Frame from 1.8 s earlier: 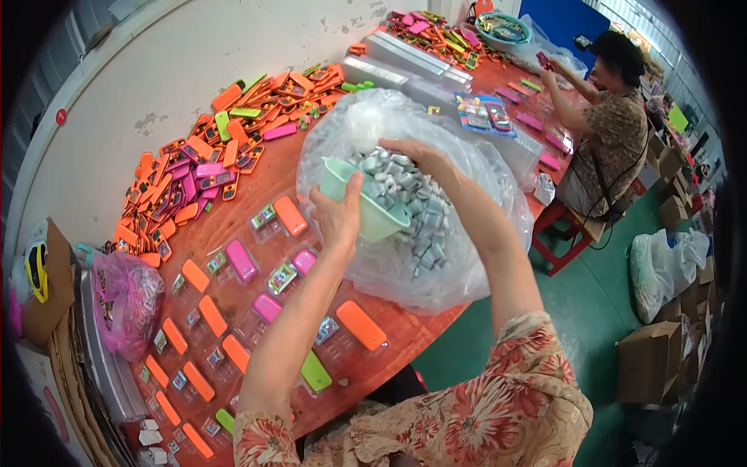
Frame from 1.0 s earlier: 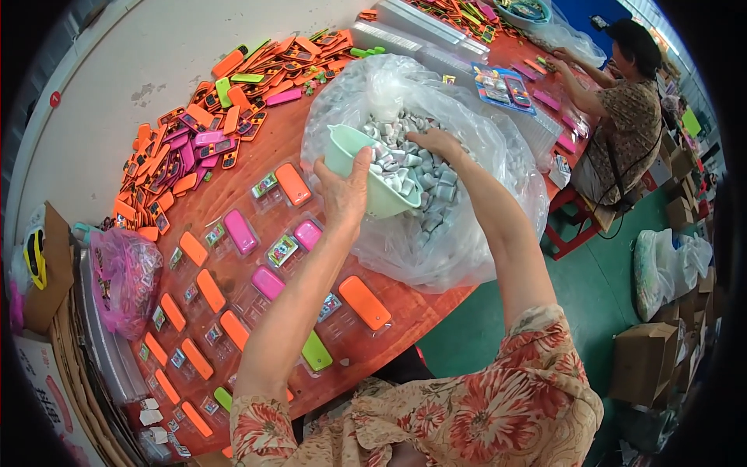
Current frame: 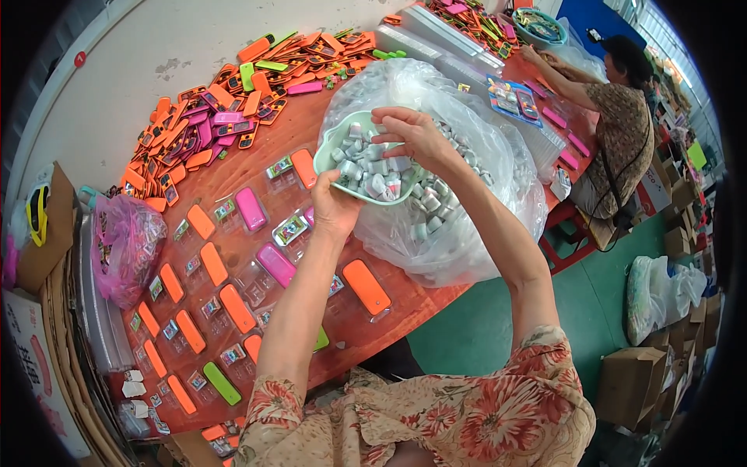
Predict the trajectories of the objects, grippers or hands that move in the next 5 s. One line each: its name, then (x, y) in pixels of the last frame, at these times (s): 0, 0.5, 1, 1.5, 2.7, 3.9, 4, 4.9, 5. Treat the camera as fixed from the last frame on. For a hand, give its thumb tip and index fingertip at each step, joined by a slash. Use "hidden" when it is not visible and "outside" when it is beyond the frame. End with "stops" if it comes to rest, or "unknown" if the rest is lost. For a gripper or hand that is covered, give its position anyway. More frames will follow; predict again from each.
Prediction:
mint green plastic basket: (366, 160) (338, 151) (279, 190) (286, 204) (280, 217) (250, 239) (255, 237) (279, 233) (281, 232)
large clear plastic bag of small rolls: (434, 175) (434, 175) (427, 165) (425, 167) (434, 146) (434, 156) stops
left hand: (340, 171)/(350, 145) (293, 161)/(315, 138) (232, 208)/(251, 188) (236, 221)/(253, 200) (229, 233)/(247, 210) (203, 262)/(219, 237) (206, 259)/(223, 234) unknown
right hand: (382, 123)/(372, 118) (408, 147)/(406, 141) (422, 197)/(423, 196) (390, 217)/(383, 186) (454, 139)/(455, 135) (474, 190)/(461, 172) (472, 188)/(460, 163) (441, 191)/(431, 185) (434, 191)/(426, 185)

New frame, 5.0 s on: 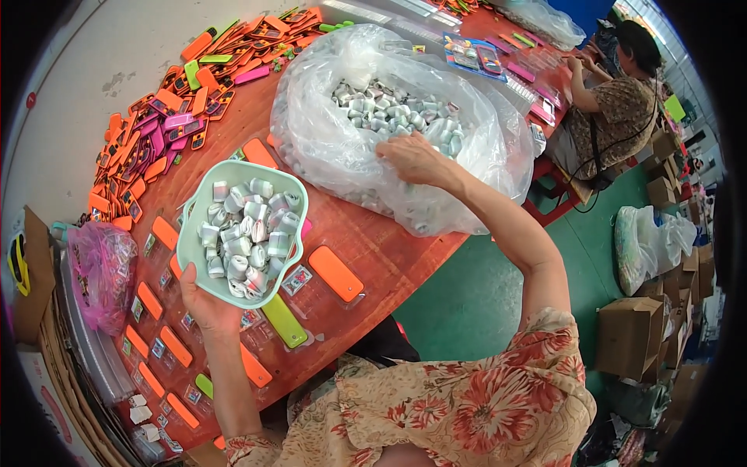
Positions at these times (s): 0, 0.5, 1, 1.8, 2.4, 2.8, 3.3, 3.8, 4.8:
mint green plastic basket: (243, 233) (246, 236) (255, 237) (255, 239) (286, 247) (294, 254) (280, 282) (251, 296) (232, 332)
left hand: (192, 264)/(207, 232) (196, 266)/(211, 235) (202, 265)/(218, 235) (204, 268)/(220, 236) (226, 278)/(238, 247) (251, 281)/(258, 249) (242, 305)/(249, 277) (220, 321)/(225, 292) (205, 364)/(207, 337)
right hand: (399, 163)/(391, 158) (446, 119)/(453, 106) (440, 167)/(444, 144) (437, 170)/(435, 161) (431, 143)/(423, 136) (315, 281)/(290, 254) (281, 258)/(268, 247) (283, 281)/(270, 269) (331, 260)/(330, 248)

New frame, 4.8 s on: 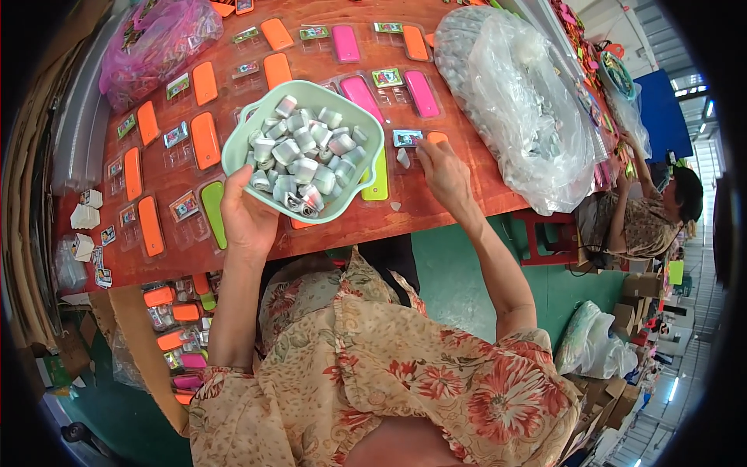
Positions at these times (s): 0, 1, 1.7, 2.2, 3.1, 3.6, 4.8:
mint green plastic basket: (303, 152) (315, 160) (316, 160) (310, 148) (323, 119) (322, 123) hidden
small grey-white roll: hidden hidden (402, 87) (384, 95) stops
small grey-white roll: hidden hidden hidden hidden (333, 90) (389, 50) (396, 37)
left hand: (245, 167)/(259, 144) (274, 172)/(279, 142) (266, 174)/(274, 152) (263, 163)/(274, 144) (288, 127)/(291, 108) (278, 134)/(282, 114) unknown
right hand: (425, 154)/(426, 145) (346, 200)/(320, 175) (400, 101)/(401, 82) (408, 96)/(412, 84) (355, 119)/(342, 102) (410, 63)/(398, 46) (398, 33)/(397, 36)

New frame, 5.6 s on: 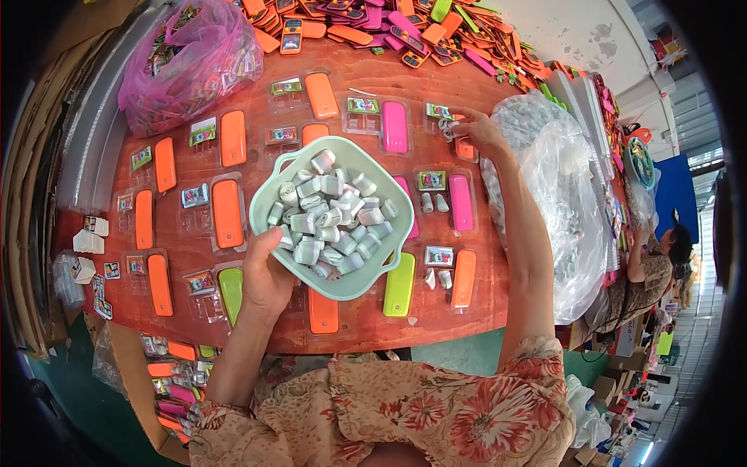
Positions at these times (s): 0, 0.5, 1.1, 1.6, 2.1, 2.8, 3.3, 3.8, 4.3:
mint green plastic basket: (331, 217) (329, 218) (329, 218) (326, 217) (330, 217) (283, 233) (249, 234) (245, 219) (228, 222)
small grey-white roll: (446, 126) (443, 123) (451, 123) (441, 113) (439, 108) (435, 120) stops
small grey-white roll: hidden hidden hidden hidden hidden (302, 218) (395, 104) (342, 122) (342, 122)
small grey-white roll: hidden hidden hidden hidden hidden hidden hidden (273, 183) (296, 100)
left hand: (275, 231)/(290, 203) (274, 231)/(288, 201) (272, 231)/(287, 203) (271, 230)/(283, 202) (275, 229)/(290, 200) (240, 250)/(249, 217) (201, 259)/(215, 231) (219, 241)/(218, 207) (191, 247)/(202, 220)
right hand: (454, 129)/(448, 116) (452, 124)/(448, 113) (458, 120)/(457, 101) (455, 113)/(452, 101) (439, 111)/(441, 101) (311, 233)/(294, 219) (384, 116)/(385, 107) (288, 185)/(282, 173) (287, 114)/(291, 108)

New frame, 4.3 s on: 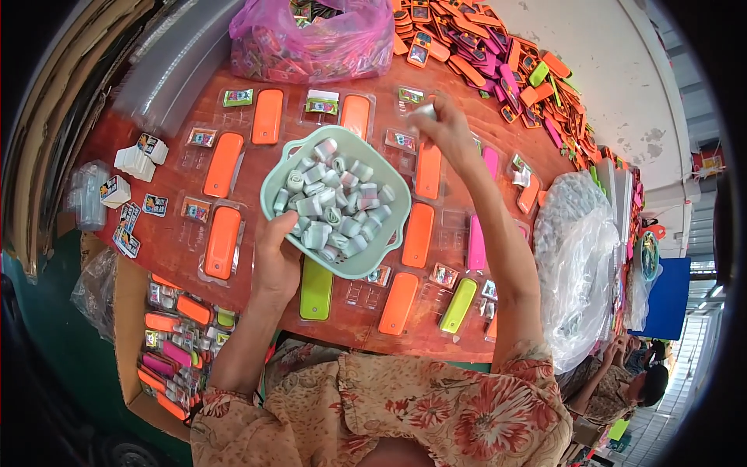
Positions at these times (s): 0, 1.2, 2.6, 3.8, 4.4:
mint green plastic basket: (335, 202) (343, 207) (285, 192) (330, 214) (337, 227)
small grey-white roll: (423, 113) (408, 107) stops
small grey-white roll: hidden (333, 194) hidden (392, 152) (392, 152)
left hand: (287, 214)/(298, 188) (307, 220)/(306, 185) (240, 214)/(246, 183) (293, 226)/(293, 188) (285, 239)/(287, 204)
right hand: (411, 123)/(413, 118) (338, 208)/(339, 192) (406, 145)/(411, 151) (368, 220)/(374, 206) (371, 264)/(373, 250)

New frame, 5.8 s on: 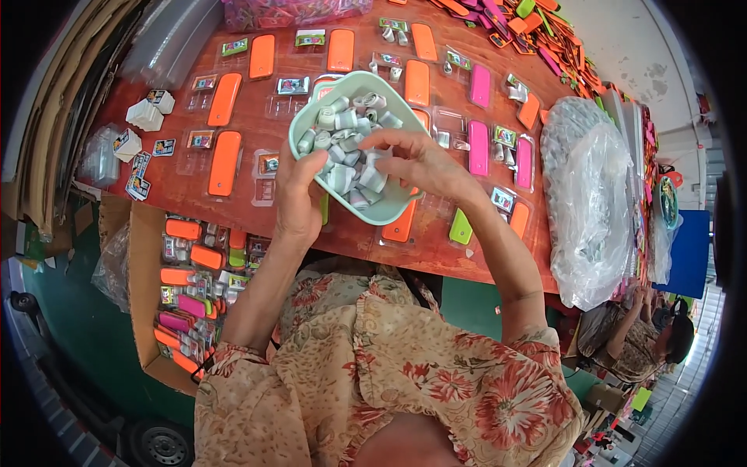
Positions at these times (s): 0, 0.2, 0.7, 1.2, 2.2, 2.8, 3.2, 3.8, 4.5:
mint green plastic basket: (358, 147) (362, 150) (368, 152) (332, 153) (344, 141) (281, 134) (315, 149) (290, 146) (298, 156)
small grey-white roll: (376, 158) (385, 155) (408, 177) (428, 197) stops
small grey-white roll: hidden hidden (374, 184) hidden hidden (444, 205) stops
small grey-white roll: hidden hidden hidden hidden hidden hidden (365, 156) (382, 195) (372, 198)
left hand: (316, 153)/(324, 129) (327, 156)/(330, 126) (331, 157)/(327, 127) (284, 162)/(287, 136) (312, 153)/(306, 120) (230, 153)/(238, 129) (280, 164)/(276, 130) (244, 163)/(246, 139) (252, 172)/(257, 145)
right hand: (383, 165)/(373, 157) (392, 158)/(385, 157) (382, 188)/(380, 171) (444, 196)/(448, 193) (388, 141)/(391, 130) (373, 196)/(372, 185) (380, 164)/(380, 144) (386, 205)/(389, 191) (371, 152)/(365, 139)

